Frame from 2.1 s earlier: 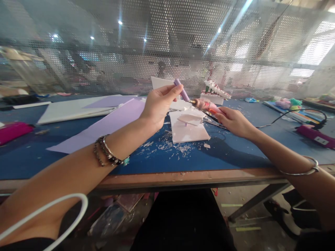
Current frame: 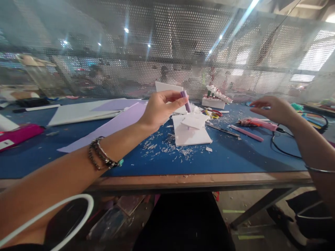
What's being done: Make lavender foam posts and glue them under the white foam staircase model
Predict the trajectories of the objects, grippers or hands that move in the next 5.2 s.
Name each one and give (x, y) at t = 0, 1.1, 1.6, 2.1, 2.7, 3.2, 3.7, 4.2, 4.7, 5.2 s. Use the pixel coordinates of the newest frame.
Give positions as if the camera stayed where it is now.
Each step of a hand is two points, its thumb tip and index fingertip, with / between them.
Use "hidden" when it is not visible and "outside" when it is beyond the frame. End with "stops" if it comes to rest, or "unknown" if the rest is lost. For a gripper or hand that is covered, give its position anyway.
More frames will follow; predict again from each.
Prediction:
lavender foam post: (186, 101) (194, 103) (198, 111) (202, 114) (203, 114) (211, 119) (208, 126) (202, 125) (200, 128) (199, 130)
left hand: (188, 99)/(187, 98) (196, 101)/(196, 102) (200, 110)/(200, 114) (206, 113)/(204, 118) (204, 115)/(205, 113) (194, 125)/(196, 110) (192, 123)/(195, 117) (192, 120)/(195, 115) (191, 121)/(194, 116) (192, 124)/(193, 118)
right hand: (250, 112)/(250, 109) (240, 108)/(239, 110) (229, 119)/(226, 121) (215, 113)/(212, 113) (201, 117)/(201, 118) (210, 122)/(210, 124) (206, 129)/(208, 130) (201, 127)/(203, 129) (200, 130)/(201, 131) (199, 132)/(200, 133)

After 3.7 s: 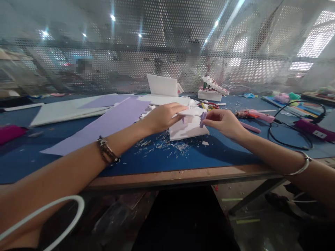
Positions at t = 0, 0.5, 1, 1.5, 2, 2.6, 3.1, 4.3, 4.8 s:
lavender foam post: (203, 119) (197, 118) (195, 121) (194, 123) (194, 125) stops
right hand: (201, 122)/(203, 123) (196, 121)/(198, 123) (196, 124)/(196, 125) (195, 126)/(195, 126) (194, 127)/(195, 128) (194, 127)/(194, 130) (193, 127)/(194, 130) (191, 127)/(195, 130) (194, 129)/(194, 130)

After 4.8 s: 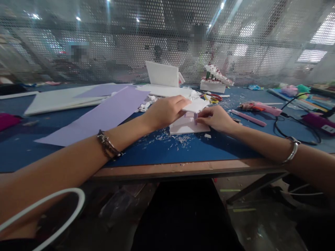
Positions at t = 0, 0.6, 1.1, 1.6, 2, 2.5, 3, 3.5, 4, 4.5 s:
lavender foam post: (196, 119) (195, 120) (196, 119) (200, 113) (205, 108) (212, 107) (219, 109) (221, 111) (220, 123) (220, 123)
white foam staircase model on base: (189, 115) (190, 115) (190, 115) (188, 116) (196, 109) (200, 112) (203, 118) (205, 118) (207, 127) (207, 128)
left hand: (187, 111)/(191, 104) (186, 111)/(190, 103) (184, 111)/(191, 92) (182, 115)/(184, 99) (183, 110)/(185, 97) (188, 114)/(190, 97) (194, 113)/(195, 107) (197, 115)/(198, 108) (198, 121)/(201, 117) (195, 124)/(202, 117)
right hand: (196, 121)/(197, 122) (194, 120)/(196, 121) (203, 122)/(199, 119) (187, 114)/(187, 103) (202, 97)/(196, 93) (208, 95)/(200, 90) (216, 98)/(209, 94) (221, 102)/(212, 98) (229, 118)/(214, 111) (229, 119)/(214, 112)

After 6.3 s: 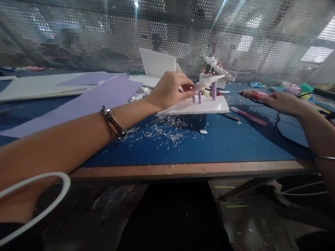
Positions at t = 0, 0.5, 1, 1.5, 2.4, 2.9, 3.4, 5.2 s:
lavender foam post: (214, 90) (214, 83) (217, 87) (218, 88) (217, 89) (217, 90) (213, 99) (214, 101)
pink hot glue gun: (259, 96) (250, 74) (237, 80) (237, 78) (237, 80) (237, 81) (239, 91) (242, 97)
white foam staircase model on base: (200, 97) (200, 91) (203, 94) (203, 95) (203, 96) (203, 97) (203, 104) (203, 106)
left hand: (198, 94)/(195, 90) (199, 86)/(194, 84) (203, 87)/(198, 86) (204, 89)/(199, 87) (203, 89)/(200, 88) (201, 89)/(200, 88) (197, 97)/(199, 96) (196, 100)/(209, 93)
right hand: (258, 99)/(267, 106) (251, 92)/(264, 92) (238, 97)/(246, 92) (237, 96)/(245, 89) (240, 97)/(246, 92) (241, 96)/(246, 91) (239, 102)/(248, 99) (241, 104)/(250, 109)

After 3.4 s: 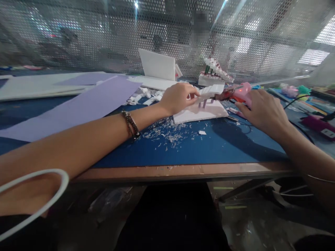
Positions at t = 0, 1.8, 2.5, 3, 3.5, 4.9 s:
pink hot glue gun: (237, 93) (240, 99) (246, 97) (256, 95) (256, 96) (255, 99)
left hand: (196, 98)/(198, 98) (195, 101)/(208, 94) (198, 98)/(204, 94) (210, 89)/(212, 90) (210, 91)/(210, 91) (209, 93)/(211, 91)
right hand: (237, 103)/(246, 100) (239, 105)/(248, 111) (248, 103)/(256, 107) (256, 100)/(266, 104) (255, 100)/(264, 104) (255, 101)/(263, 106)

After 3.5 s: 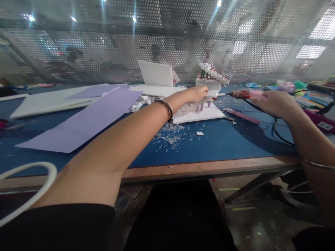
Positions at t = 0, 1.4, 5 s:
lavender foam post: (209, 104) (209, 104) (211, 83)
pink hot glue gun: (250, 95) (249, 97) (245, 104)
white foam staircase model on base: (199, 109) (199, 108) (195, 95)
left hand: (205, 94)/(206, 94) (205, 95)/(208, 94) (177, 105)/(181, 85)
right hand: (249, 99)/(259, 102) (249, 100)/(258, 104) (232, 90)/(237, 90)

